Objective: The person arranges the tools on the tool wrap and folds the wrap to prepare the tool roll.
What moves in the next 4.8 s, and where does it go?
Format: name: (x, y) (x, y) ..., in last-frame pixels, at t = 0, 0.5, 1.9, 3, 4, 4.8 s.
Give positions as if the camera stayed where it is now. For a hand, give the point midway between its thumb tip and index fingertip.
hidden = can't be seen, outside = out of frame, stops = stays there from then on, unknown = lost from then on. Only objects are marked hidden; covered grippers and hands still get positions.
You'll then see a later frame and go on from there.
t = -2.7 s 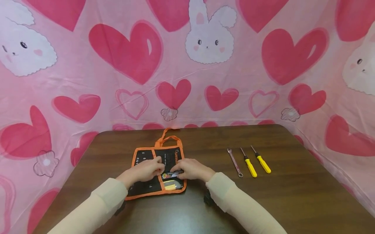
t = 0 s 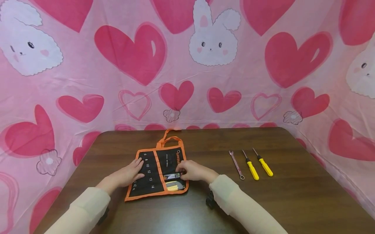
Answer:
right hand: (177, 178) (173, 179) (170, 180) (171, 173) (203, 153) (226, 156)

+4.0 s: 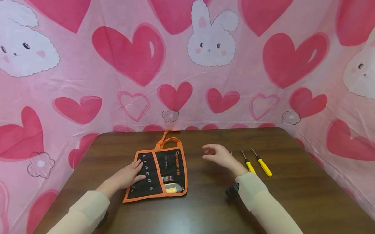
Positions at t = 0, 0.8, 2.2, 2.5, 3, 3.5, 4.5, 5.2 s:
metal combination wrench: (236, 167) (236, 167) (234, 166) (231, 164) (225, 162) (216, 159) (193, 157) (181, 165)
right hand: (202, 154) (225, 156) (232, 167) (229, 167) (223, 163) (214, 160) (191, 159) (179, 166)

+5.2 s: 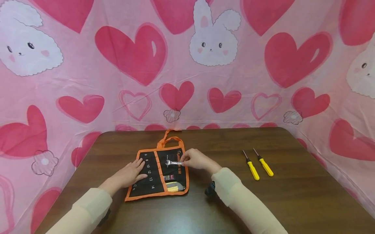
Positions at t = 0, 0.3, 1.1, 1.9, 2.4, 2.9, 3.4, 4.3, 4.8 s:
metal combination wrench: (183, 164) (182, 166) (179, 168) (175, 170) (175, 170) (176, 171) (174, 171) (169, 170) (167, 170)
right hand: (181, 166) (179, 168) (176, 171) (171, 172) (174, 169) (187, 172) (186, 172) (177, 171) (173, 171)

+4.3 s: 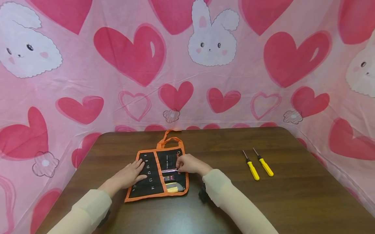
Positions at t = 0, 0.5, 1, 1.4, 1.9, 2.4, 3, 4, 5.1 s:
right hand: (177, 172) (172, 172) (168, 172) (168, 172) (175, 162) (187, 151) (211, 144) (241, 153) (251, 166)

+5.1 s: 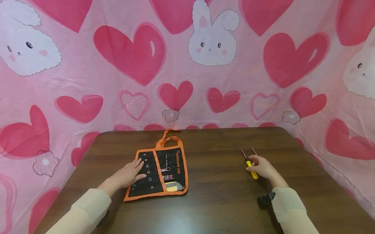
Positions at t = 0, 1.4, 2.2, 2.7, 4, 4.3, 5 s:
yellow-handled screwdriver: (250, 166) (242, 155) (226, 144) (217, 140) (187, 147) (183, 151) (179, 160)
right hand: (249, 166) (241, 155) (226, 144) (216, 139) (185, 148) (181, 152) (177, 161)

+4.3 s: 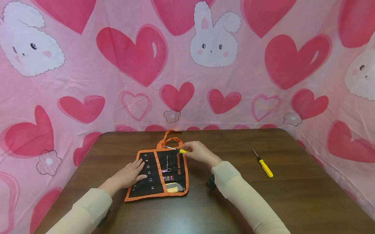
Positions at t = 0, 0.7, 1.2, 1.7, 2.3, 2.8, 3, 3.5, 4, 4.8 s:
yellow-handled screwdriver: (184, 151) (179, 161) (177, 162) (173, 163) (168, 164) stops
right hand: (182, 153) (177, 162) (176, 164) (171, 164) (166, 166) (165, 165) (165, 164) (163, 166) (162, 164) (173, 166)

